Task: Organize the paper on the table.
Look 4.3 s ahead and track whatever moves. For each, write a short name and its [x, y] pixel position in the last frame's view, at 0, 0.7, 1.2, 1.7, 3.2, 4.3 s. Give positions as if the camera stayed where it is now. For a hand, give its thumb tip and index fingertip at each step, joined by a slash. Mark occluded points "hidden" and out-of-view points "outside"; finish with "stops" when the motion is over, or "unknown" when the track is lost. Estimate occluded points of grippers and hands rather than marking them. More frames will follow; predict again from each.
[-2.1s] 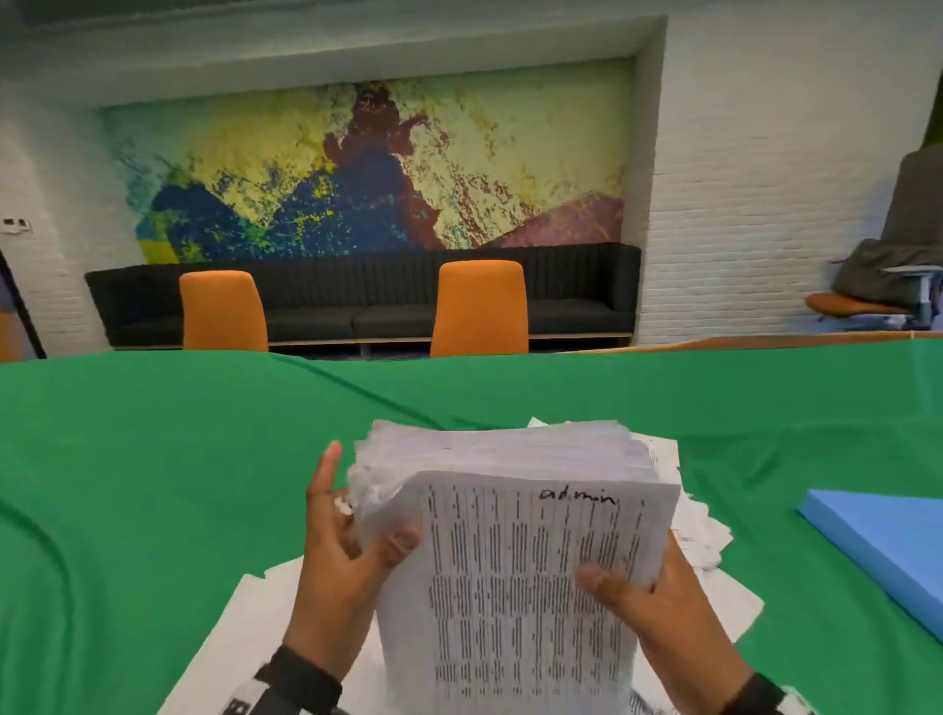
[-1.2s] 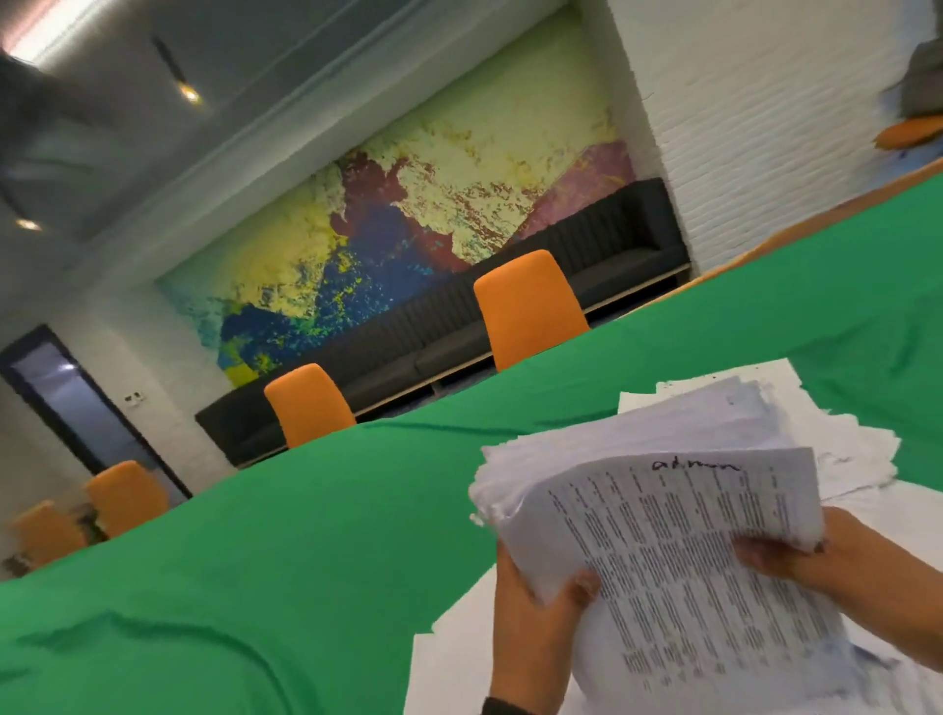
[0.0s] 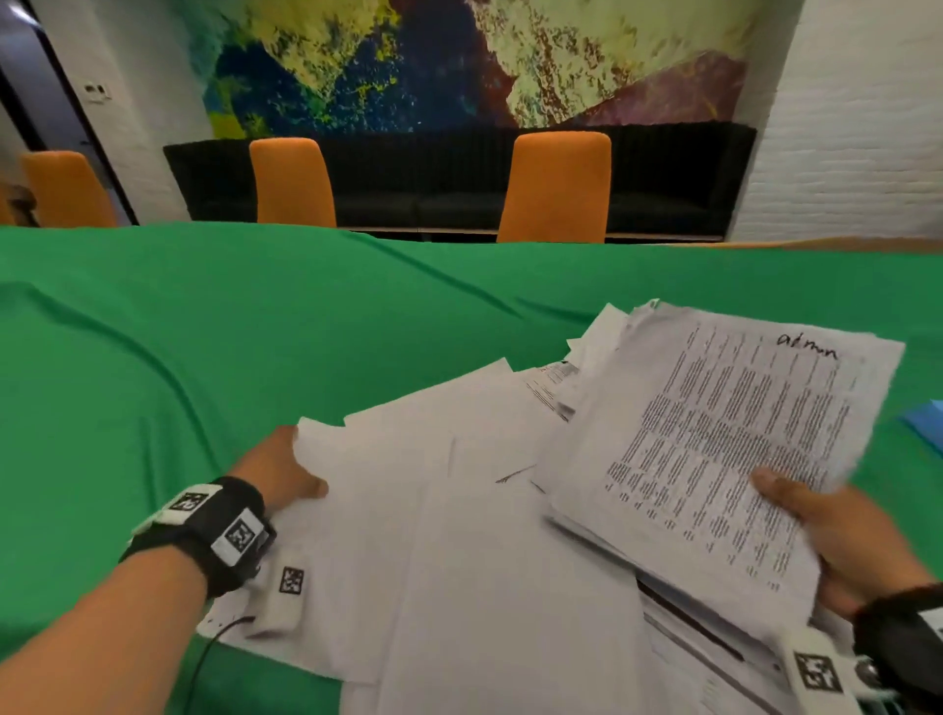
thick paper stack marked admin: [715, 457] [737, 464] [744, 466] [850, 409] [852, 414] [699, 499]
few sheets with blank backs and printed tables: [405, 553] [507, 609] [562, 629] [556, 338] [613, 430] [519, 476]
left hand: [331, 494]/[298, 440] [430, 533]/[400, 570] [458, 521]/[441, 537] [427, 294]/[433, 260] [447, 459]/[472, 432] [507, 482]/[520, 467]
right hand: [757, 476]/[745, 444] [770, 488]/[764, 467] [773, 489]/[765, 465] [849, 451]/[840, 416] [865, 438]/[860, 405] [764, 551]/[700, 498]

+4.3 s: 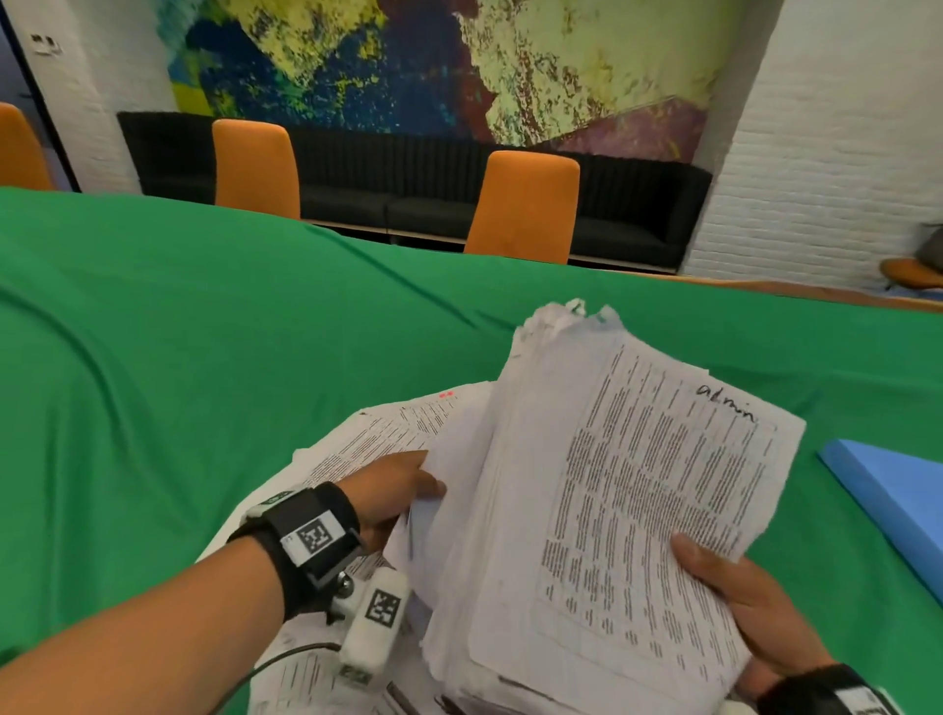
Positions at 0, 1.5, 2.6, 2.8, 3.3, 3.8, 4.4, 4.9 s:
thick paper stack marked admin: [626, 523] [591, 456] hidden hidden hidden hidden [720, 539] [560, 518]
crumpled printed sheets with handwritten note: hidden hidden hidden hidden hidden hidden [449, 529] [391, 513]
left hand: [446, 496]/[461, 481] [511, 459]/[478, 411] unknown
right hand: [680, 578]/[628, 521] [613, 515]/[621, 471] unknown

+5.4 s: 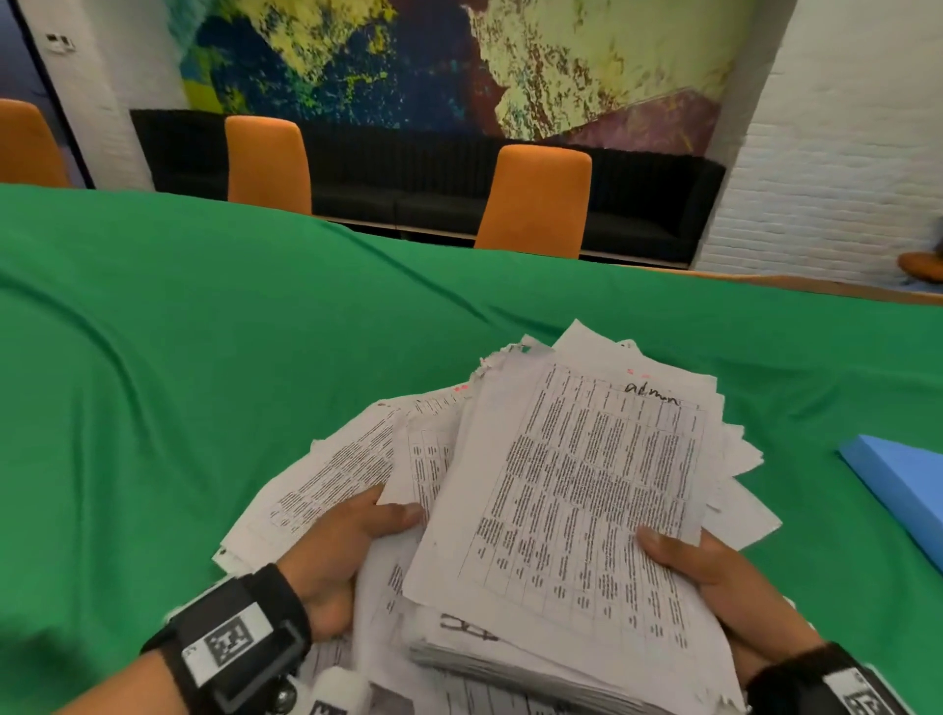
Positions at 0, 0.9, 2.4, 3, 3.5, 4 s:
thick paper stack marked admin: [567, 523] [552, 467] [587, 452] [575, 443] [647, 449] [647, 531]
bunch of printed table sheets: [324, 486] [324, 486] [324, 486] [324, 486] [324, 486] [388, 496]
left hand: [424, 513]/[443, 507] [465, 409]/[437, 349] [494, 431]/[472, 381] [515, 425]/[456, 354] [450, 346]/[441, 337] [344, 478]/[327, 461]
right hand: [636, 546]/[602, 517] [619, 473]/[617, 451] [676, 443]/[660, 412] [645, 504]/[631, 441] [700, 451]/[687, 438] [695, 541]/[683, 531]

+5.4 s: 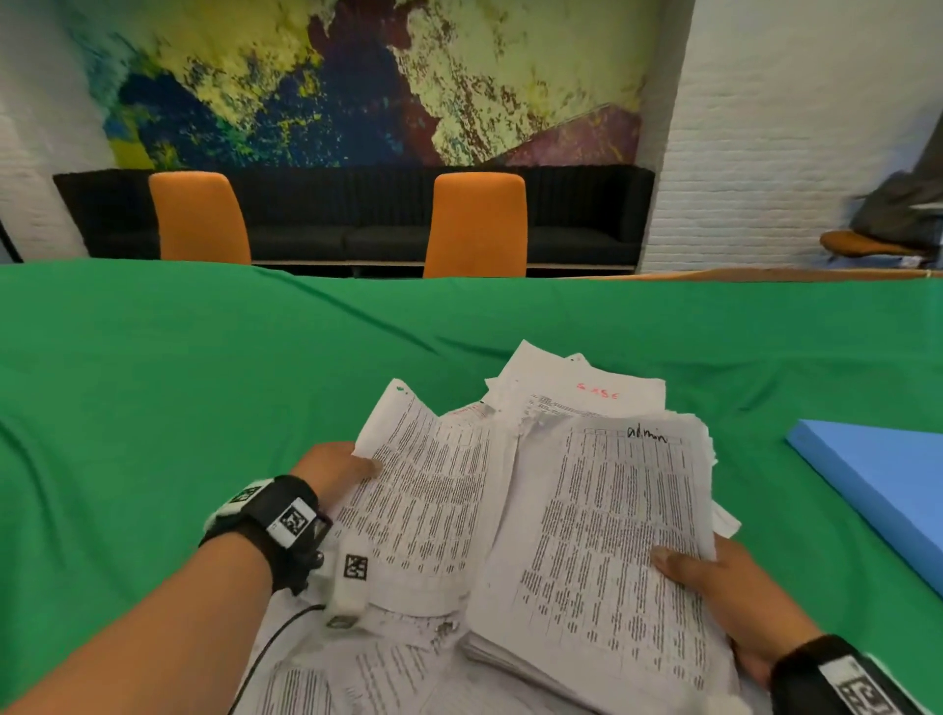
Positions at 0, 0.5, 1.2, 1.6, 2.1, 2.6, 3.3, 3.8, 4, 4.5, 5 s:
thick paper stack marked admin: [607, 553] [673, 451] [516, 500] [528, 490] [509, 482] [511, 485] [517, 492] [523, 485] [575, 460] [721, 462] [772, 460]
bunch of printed table sheets: [424, 501] [402, 486] [384, 372] hidden hidden hidden hidden hidden hidden hidden hidden
printed forms with black marker strokes: [494, 693] [494, 693] [494, 693] [494, 693] [494, 693] [494, 693] [494, 693] [494, 693] [494, 693] [494, 693] outside
left hand: [380, 465]/[375, 474] [379, 458]/[349, 440] [434, 531]/[443, 422] [433, 480]/[366, 339] [412, 467]/[367, 408] [430, 467]/[387, 411] [440, 409]/[393, 383] [449, 466]/[412, 435] [405, 529]/[398, 495] [350, 576]/[339, 529] outside/[547, 575]
right hand: [655, 560]/[643, 548] [719, 485]/[699, 445] [586, 508]/[566, 473] [598, 488]/[594, 451] [602, 501]/[587, 451] [577, 502]/[561, 472] [601, 474]/[586, 451] [566, 509]/[568, 473] [627, 485]/[614, 472] [779, 496]/[777, 475] [816, 512]/[810, 469]

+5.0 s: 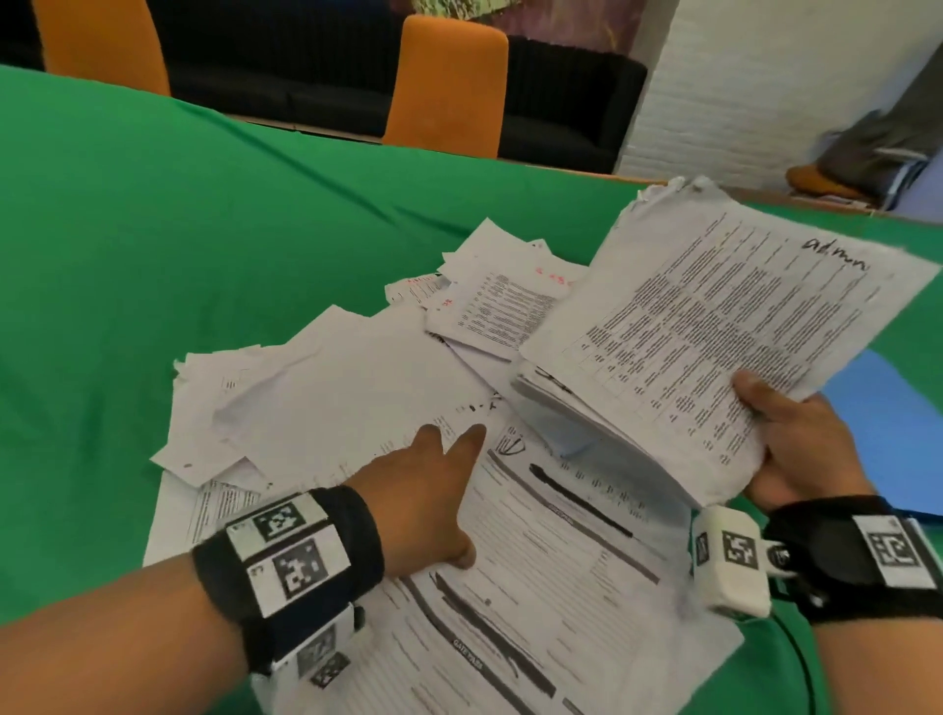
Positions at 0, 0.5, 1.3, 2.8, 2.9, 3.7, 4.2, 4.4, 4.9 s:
thick paper stack marked admin: [707, 332] [757, 309] [717, 340] [427, 419] [424, 403] [471, 352] [476, 328] [474, 329] [571, 304]
printed forms with black marker strokes: [530, 590] [387, 475] [475, 558] [135, 379] [118, 350] hidden hidden hidden hidden
left hand: [483, 557]/[486, 419] [332, 439]/[341, 345] [429, 469]/[424, 464] [329, 375]/[349, 357] [335, 375]/[349, 336] [391, 333]/[337, 258] [369, 297]/[313, 224] [382, 294]/[332, 222] [345, 256]/[323, 188]
right hand: [735, 376]/[738, 342] [779, 360]/[786, 326] [744, 376]/[754, 336] [489, 427]/[469, 405] [482, 407]/[475, 381] [533, 347]/[541, 314] [531, 376]/[538, 319] [523, 397]/[526, 335] [619, 310]/[612, 283]

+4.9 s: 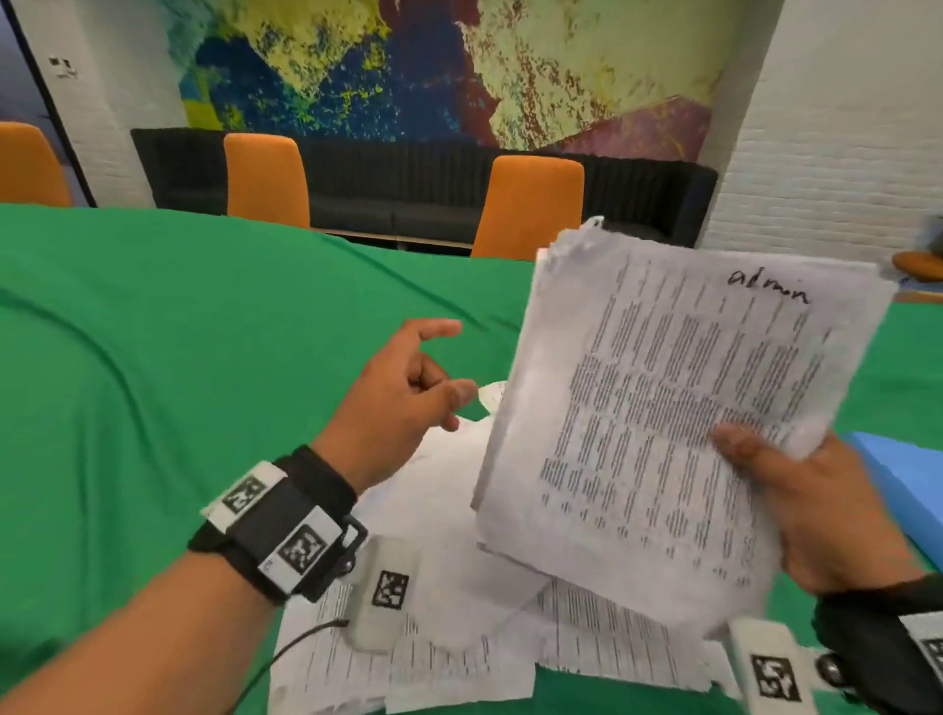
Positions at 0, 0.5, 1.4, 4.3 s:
thick paper stack marked admin: [670, 427] [697, 544] [696, 545] [610, 430]
white sheet with blank back: [442, 538] [469, 523] [442, 558] [372, 514]
left hand: [472, 389]/[457, 334] [401, 509]/[398, 443] [374, 548]/[370, 506] [347, 443]/[351, 440]
right hand: [721, 437]/[712, 410] [742, 547]/[729, 531] [741, 549]/[733, 532] [717, 429]/[689, 411]

